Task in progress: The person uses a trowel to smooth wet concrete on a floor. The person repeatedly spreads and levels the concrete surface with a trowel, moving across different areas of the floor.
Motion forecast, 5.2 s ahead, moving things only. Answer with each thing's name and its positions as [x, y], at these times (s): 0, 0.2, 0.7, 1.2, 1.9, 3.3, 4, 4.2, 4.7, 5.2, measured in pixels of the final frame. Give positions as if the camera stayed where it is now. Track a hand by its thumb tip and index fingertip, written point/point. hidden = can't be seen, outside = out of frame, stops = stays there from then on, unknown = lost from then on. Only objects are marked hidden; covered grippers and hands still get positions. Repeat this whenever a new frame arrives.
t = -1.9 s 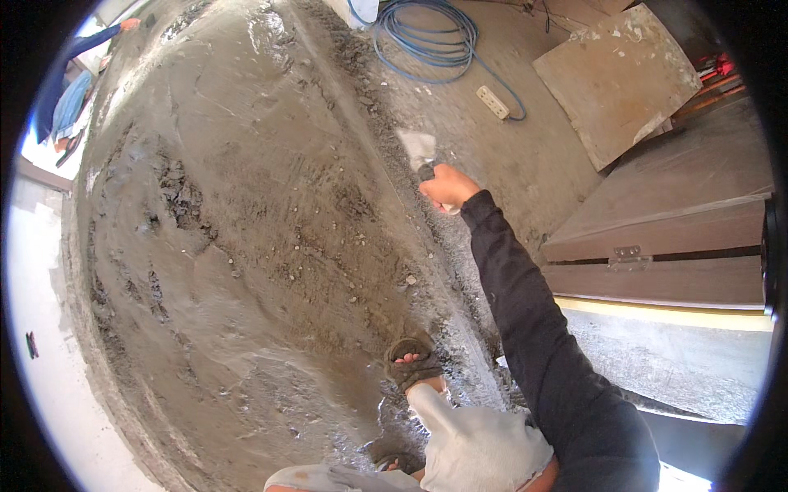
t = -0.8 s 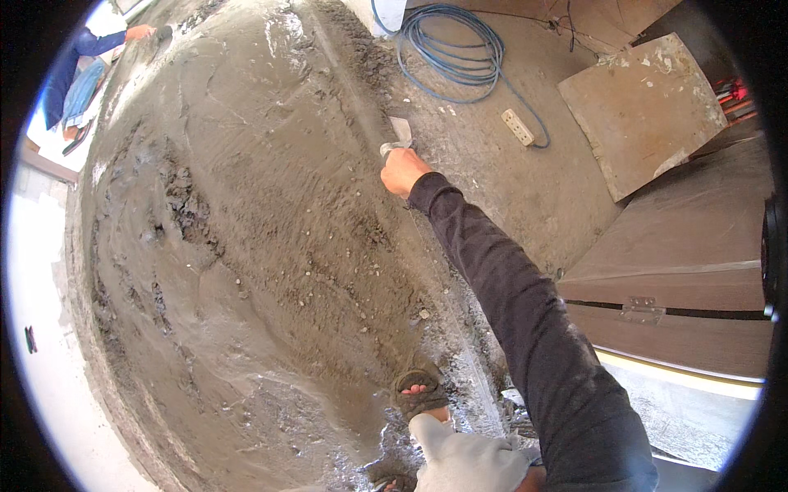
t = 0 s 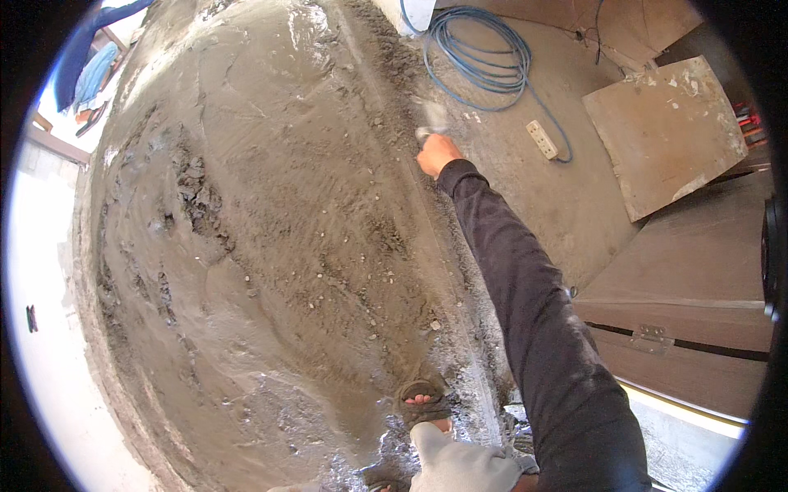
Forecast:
pointed metal trowel with dark handle: [428, 129] [446, 117] [416, 125] [399, 155] [417, 187] [313, 282] [309, 487] outside [236, 368] outside
right hand: [421, 154]/[433, 156] [432, 146]/[440, 147] [412, 152]/[422, 150] [411, 189]/[416, 180] [434, 223]/[437, 216] [337, 318]/[345, 296] [314, 489]/[315, 473] outside/[336, 486] [245, 374]/[269, 364] outside/[318, 491]

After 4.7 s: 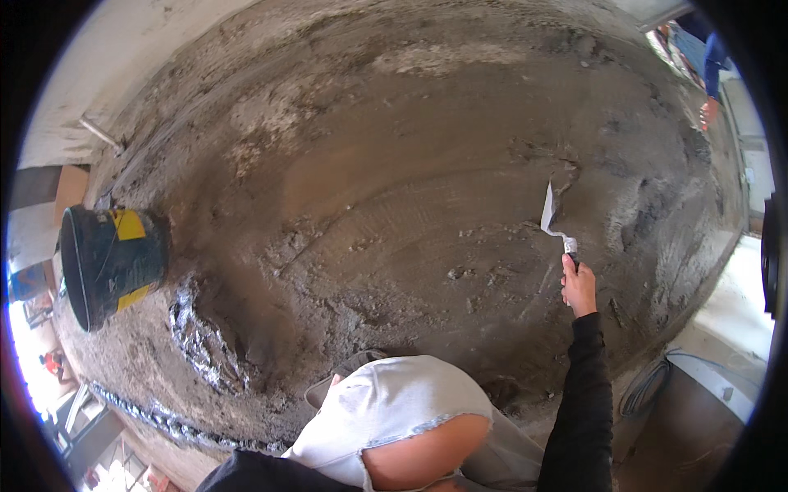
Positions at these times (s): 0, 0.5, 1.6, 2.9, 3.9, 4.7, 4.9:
pointed metal trowel with dark handle: [558, 234] [314, 270] [407, 245] [470, 383] [498, 356] [572, 292] [576, 299]
right hand: [564, 254]/[562, 278] [333, 281]/[353, 282] [431, 265]/[445, 282] [488, 397]/[503, 395] [513, 374]/[526, 376] [584, 310]/[590, 316] [582, 322]/[585, 332]

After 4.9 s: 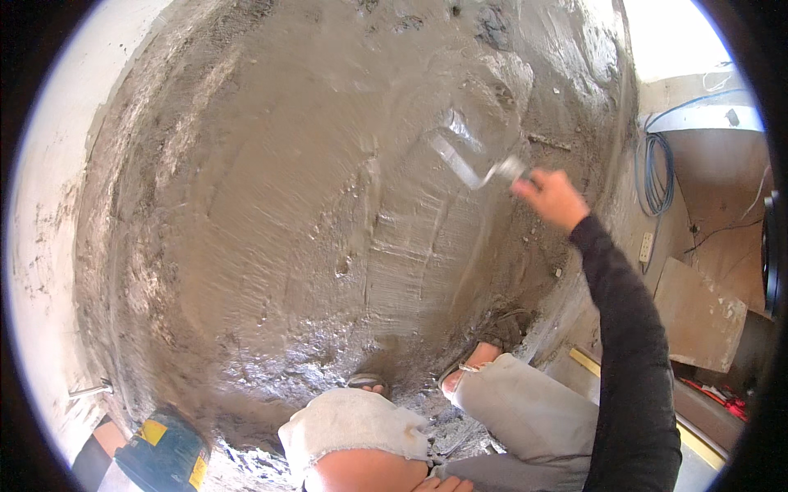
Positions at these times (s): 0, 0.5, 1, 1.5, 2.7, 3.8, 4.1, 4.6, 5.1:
pointed metal trowel with dark handle: [485, 177] [409, 209] [531, 91] [482, 216] [479, 270] [508, 141] [495, 163] [566, 236] [667, 320]
left hand: outside outside outside outside outside outside outside outside [475, 451]/[479, 433]
right hand: [510, 193]/[529, 195] [438, 216]/[466, 215] [545, 111]/[550, 145] [507, 237]/[524, 247] [500, 279]/[520, 270] [530, 153]/[551, 165] [521, 182]/[532, 205] [590, 260]/[601, 263] [660, 358]/[660, 365]

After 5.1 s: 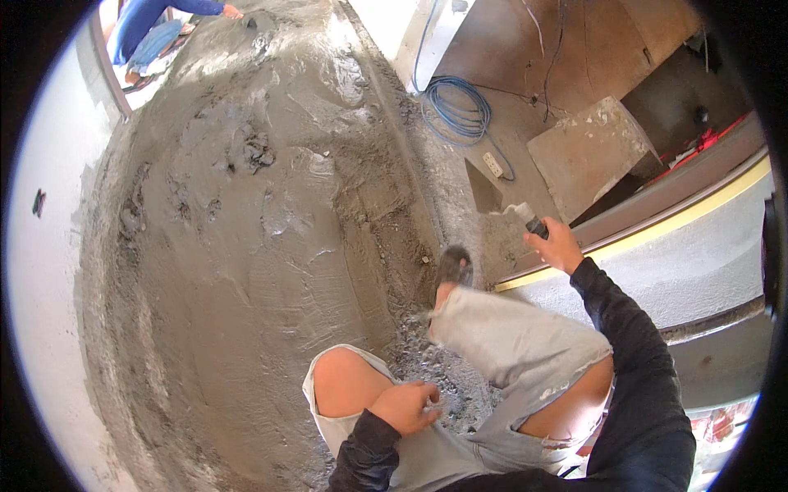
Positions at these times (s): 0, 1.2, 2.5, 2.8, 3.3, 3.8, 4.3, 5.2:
pointed metal trowel with dark handle: [504, 210] [457, 156] [410, 103] [413, 100] [407, 100] [421, 107] [438, 125] [412, 123]
left hand: [439, 411]/[433, 399] [468, 150]/[454, 161] [410, 101]/[405, 108] [409, 99]/[403, 106] [403, 102]/[400, 110] [419, 112]/[420, 119] [445, 165]/[448, 170] [439, 175]/[440, 185]
right hand: [526, 236]/[538, 236] [470, 168]/[473, 178] [450, 157]/[450, 153] [478, 152]/[478, 148] [446, 134]/[450, 121] [448, 118]/[450, 131] [435, 134]/[440, 137] [403, 132]/[409, 136]

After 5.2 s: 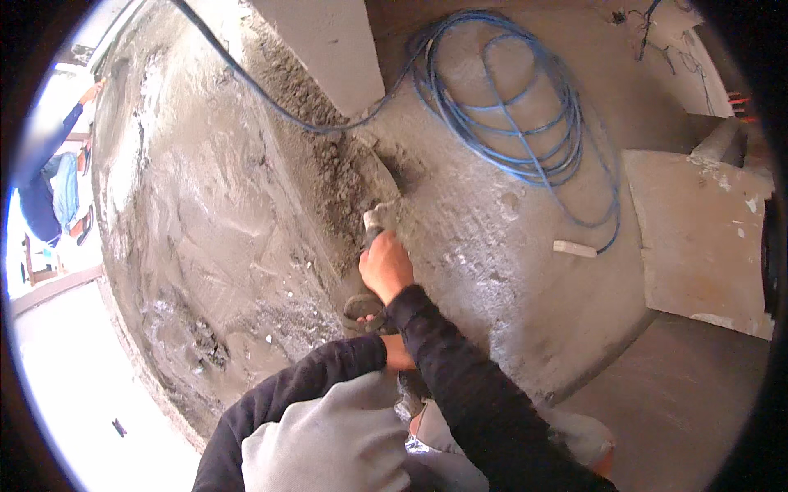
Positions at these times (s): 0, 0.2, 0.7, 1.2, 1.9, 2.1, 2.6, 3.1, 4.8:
pointed metal trowel with dark handle: [379, 205] [326, 231] [320, 243] [325, 223] [334, 185] [307, 211] [337, 208] [321, 231] [337, 262]
left hand: [426, 369]/[436, 357] [421, 371]/[431, 359] [416, 374]/[426, 361] [416, 374]/[427, 359] [412, 374]/[424, 361] [411, 375]/[422, 362] [415, 377]/[425, 365] [414, 377]/[425, 366] [404, 393]/[412, 383]
right hand: [362, 254]/[378, 248] [313, 277]/[328, 270] [317, 284]/[329, 274] [323, 265]/[339, 257] [323, 229]/[335, 224] [310, 255]/[318, 248] [322, 260]/[337, 251] [317, 271]/[330, 260] [332, 303]/[348, 294]

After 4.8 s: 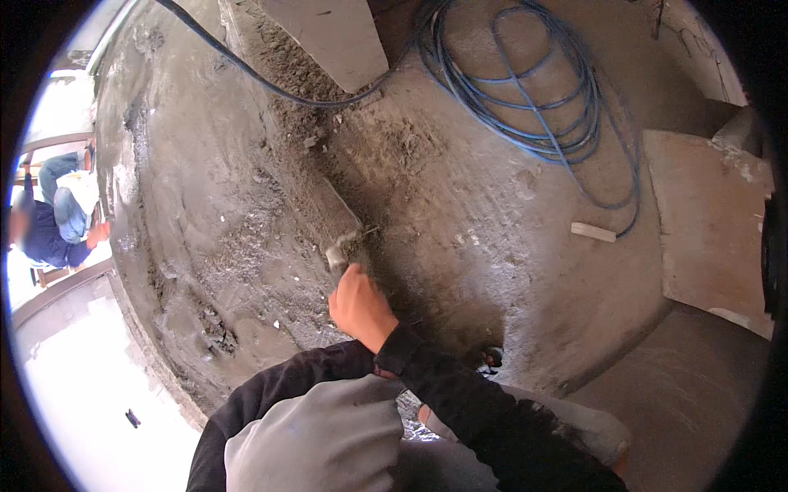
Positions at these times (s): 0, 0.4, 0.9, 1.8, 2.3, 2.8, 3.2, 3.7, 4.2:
pointed metal trowel with dark handle: [346, 237] [355, 219] [399, 175] [342, 117] [303, 146] [323, 152] [366, 132] [322, 123] [317, 125]
left hand: [415, 375]/[425, 364] [414, 372]/[424, 361] [414, 379]/[427, 371] [414, 357]/[422, 350] [421, 329]/[420, 328] [427, 325]/[425, 317] stops
right hand: [341, 281]/[358, 271] [354, 268]/[368, 254] [388, 217]/[403, 211] [349, 158]/[364, 144] [308, 192]/[330, 185] [317, 200]/[337, 191] [366, 177]/[386, 178] [319, 163]/[323, 166] [309, 175]/[318, 184]

